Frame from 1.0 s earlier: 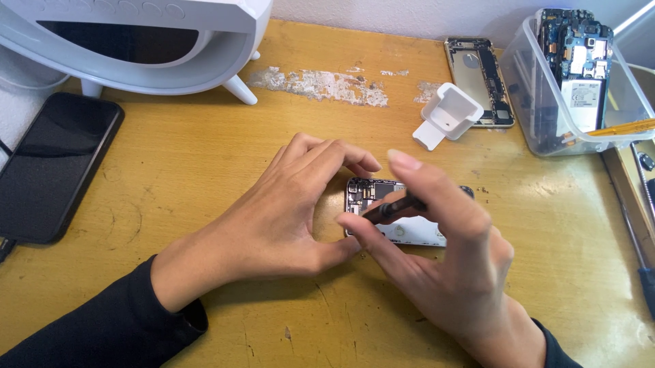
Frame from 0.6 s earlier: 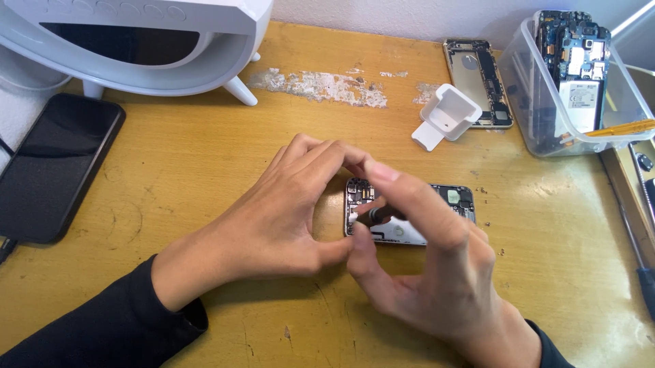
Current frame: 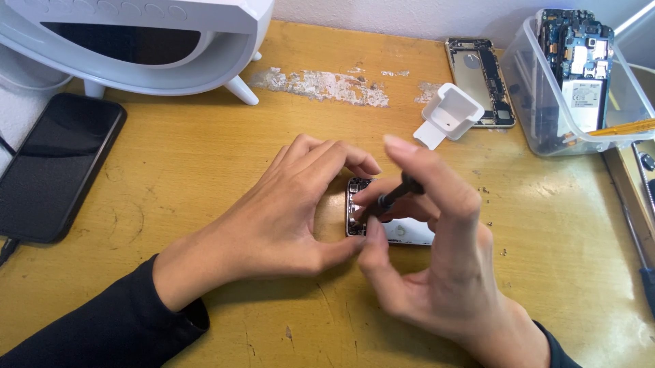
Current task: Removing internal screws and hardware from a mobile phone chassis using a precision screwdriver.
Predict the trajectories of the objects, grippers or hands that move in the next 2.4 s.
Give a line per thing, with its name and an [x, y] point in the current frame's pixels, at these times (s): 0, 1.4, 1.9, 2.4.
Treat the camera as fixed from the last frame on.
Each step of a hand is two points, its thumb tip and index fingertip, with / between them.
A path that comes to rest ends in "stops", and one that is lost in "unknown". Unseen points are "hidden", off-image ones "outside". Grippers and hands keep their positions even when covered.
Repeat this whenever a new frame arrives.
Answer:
black precision screwdriver: [390, 199] [448, 168] [452, 164] [457, 161]
left hand: [374, 243]/[376, 181] [368, 232]/[370, 209] [369, 223]/[362, 219] [370, 263]/[367, 250]
right hand: [369, 220]/[405, 157] [402, 174]/[495, 106] [408, 168]/[500, 102] [414, 161]/[504, 100]

